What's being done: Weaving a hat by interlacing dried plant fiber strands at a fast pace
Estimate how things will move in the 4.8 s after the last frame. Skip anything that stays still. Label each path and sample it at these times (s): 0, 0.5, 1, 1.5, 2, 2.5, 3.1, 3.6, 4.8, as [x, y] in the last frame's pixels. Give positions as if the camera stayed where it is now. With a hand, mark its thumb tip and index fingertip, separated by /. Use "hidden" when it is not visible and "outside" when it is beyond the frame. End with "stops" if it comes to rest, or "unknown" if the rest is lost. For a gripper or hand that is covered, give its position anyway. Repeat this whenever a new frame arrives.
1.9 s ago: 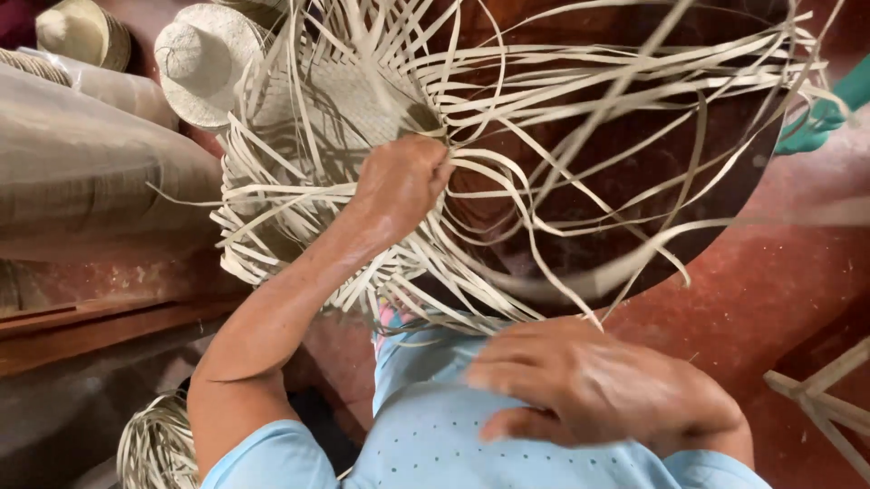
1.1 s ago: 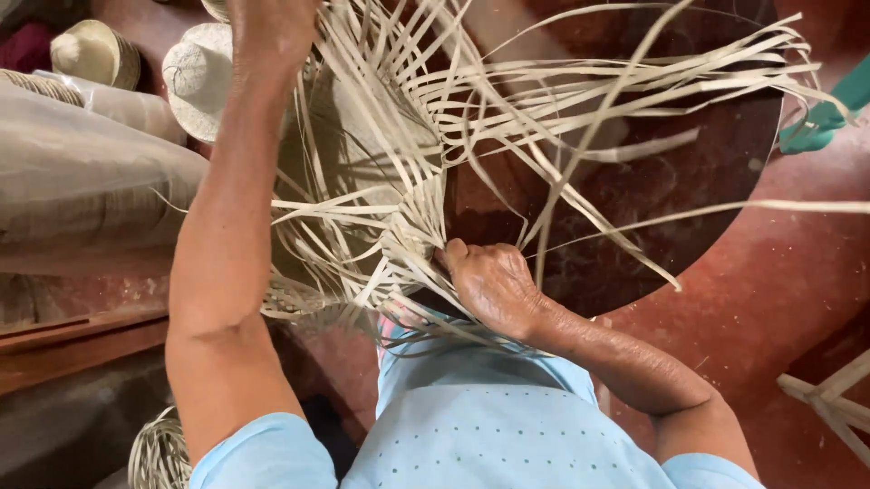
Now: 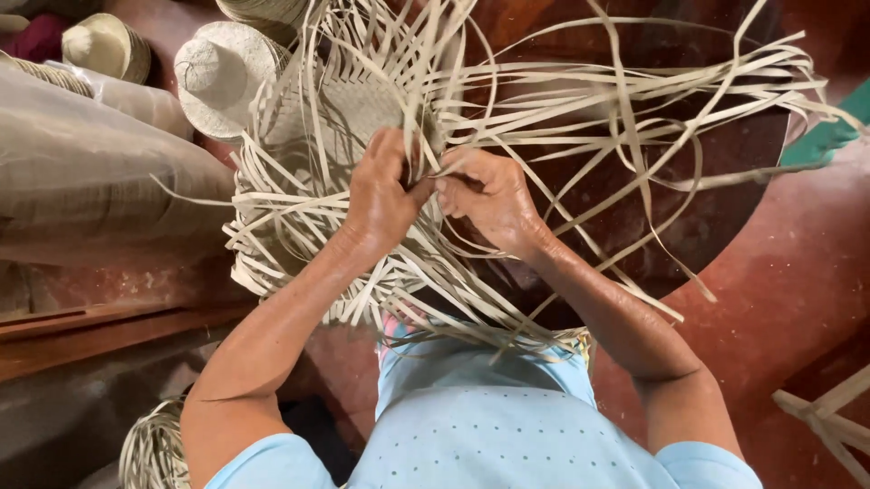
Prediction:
partly woven straw hat with loose strands: [343, 170] [343, 169] [339, 176] [334, 170] [333, 164] [323, 169] [320, 172] [317, 176] [324, 181]
left hand: [439, 182]/[418, 159] [433, 153]/[401, 185] [467, 304]/[469, 301] [403, 187]/[385, 199] [380, 196]/[385, 199] [385, 198]/[395, 197] [390, 205]/[390, 218] [394, 199]/[398, 212] [406, 197]/[392, 212]
right hand: [432, 178]/[429, 165] [387, 287]/[383, 277] [420, 209]/[445, 222] [425, 189]/[423, 222] [421, 202]/[417, 211] [393, 188]/[386, 179] [385, 171]/[381, 166] [401, 249]/[398, 238] [423, 173]/[408, 149]

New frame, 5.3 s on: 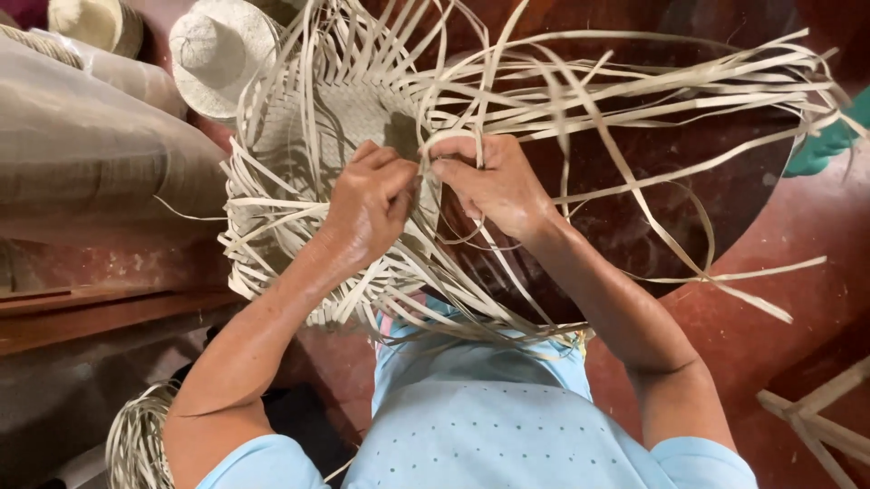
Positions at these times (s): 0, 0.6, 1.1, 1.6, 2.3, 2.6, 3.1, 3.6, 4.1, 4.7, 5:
left hand: [415, 180]/[410, 195] [416, 181]/[401, 204] [411, 183]/[393, 212] [426, 183]/[393, 203] [425, 181]/[397, 203] [419, 160]/[405, 193] [417, 161]/[404, 187] [423, 176]/[402, 191] [432, 163]/[411, 184] [423, 168]/[423, 186] [410, 150]/[418, 152]
right hand: [440, 169]/[426, 158] [443, 214]/[440, 222] [432, 224]/[429, 219] [459, 167]/[457, 168] [432, 152]/[429, 146] [439, 206]/[433, 198] [440, 183]/[441, 176] [474, 149]/[471, 122] [466, 221]/[490, 206] [410, 268]/[416, 209] [455, 232]/[468, 256]

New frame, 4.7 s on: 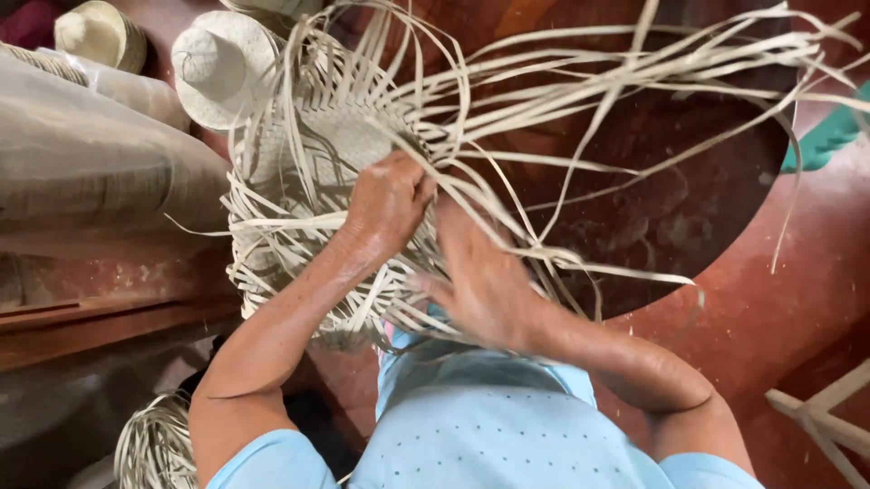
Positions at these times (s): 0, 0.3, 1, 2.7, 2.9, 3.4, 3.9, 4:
partly woven straw hat with loose strands: [334, 179] [336, 190] [325, 188] [467, 127] [471, 103] [487, 107] [480, 113] [479, 111]
left hand: [421, 178]/[421, 195] [407, 161]/[415, 162] [243, 232]/[212, 192] [155, 147]/[171, 142] [467, 206]/[463, 190] [556, 206]/[518, 200] [574, 203]/[540, 195] [577, 200]/[545, 190]
right hand: [408, 278]/[413, 220] [454, 240]/[467, 263] [445, 242]/[441, 243] [522, 274]/[570, 211] [509, 273]/[554, 216] [532, 274]/[559, 213] [604, 168]/[602, 155] [601, 176]/[597, 194]

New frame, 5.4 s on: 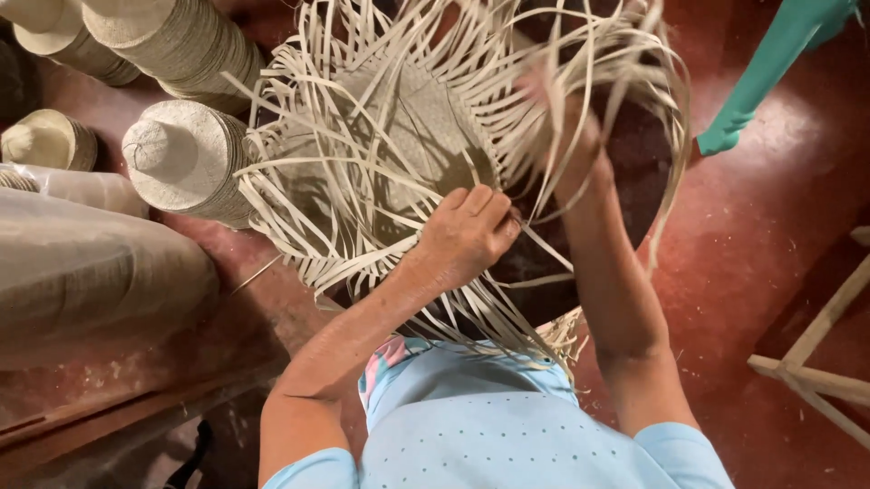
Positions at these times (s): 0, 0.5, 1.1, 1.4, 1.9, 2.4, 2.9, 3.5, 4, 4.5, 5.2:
partly woven straw hat with loose strands: [381, 152] [361, 154] [371, 160] [363, 157] [367, 161] [363, 143] [355, 154] [349, 166] [349, 166] [359, 153] [447, 161]
left hand: [518, 212]/[507, 220] [512, 238]/[507, 243] [503, 223]/[500, 226] [501, 234]/[504, 230] [495, 231]/[499, 230] [446, 193]/[431, 200] [439, 197]/[423, 207] [446, 211]/[436, 227] [456, 224]/[434, 219] [438, 199]/[400, 233] [442, 213]/[432, 194]
right hand: [438, 153]/[430, 133] [221, 58]/[171, 13] [485, 63]/[475, 88] [338, 105]/[282, 33] [394, 113]/[362, 60] [521, 97]/[511, 62] [456, 201]/[451, 190] [438, 218]/[461, 199] [460, 200]/[458, 207] unknown

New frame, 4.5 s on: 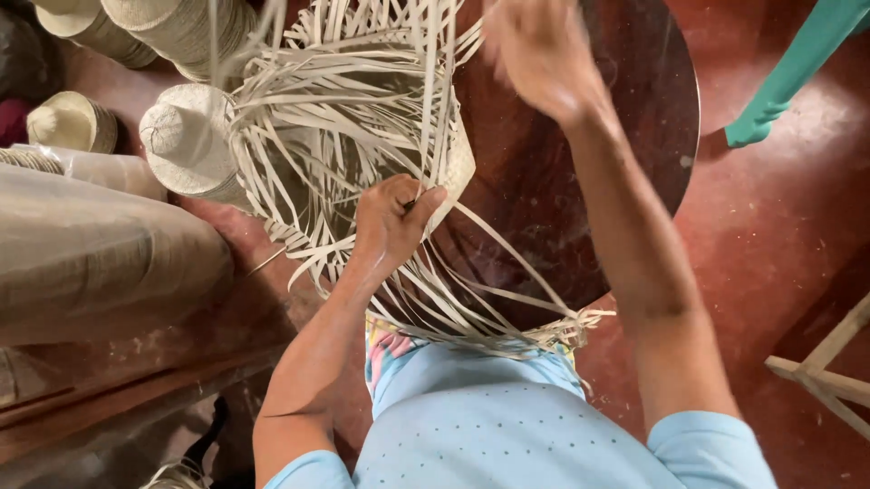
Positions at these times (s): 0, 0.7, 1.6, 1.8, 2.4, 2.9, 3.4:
partly woven straw hat with loose strands: [364, 143] [456, 152] [457, 127] [420, 132] [383, 138] [408, 147] [386, 166]
left hand: [444, 191]/[404, 225] [446, 207]/[437, 187] [377, 193]/[348, 148] [390, 183]/[349, 142] [373, 225]/[338, 189] [397, 177]/[385, 146] [401, 300]/[395, 283]

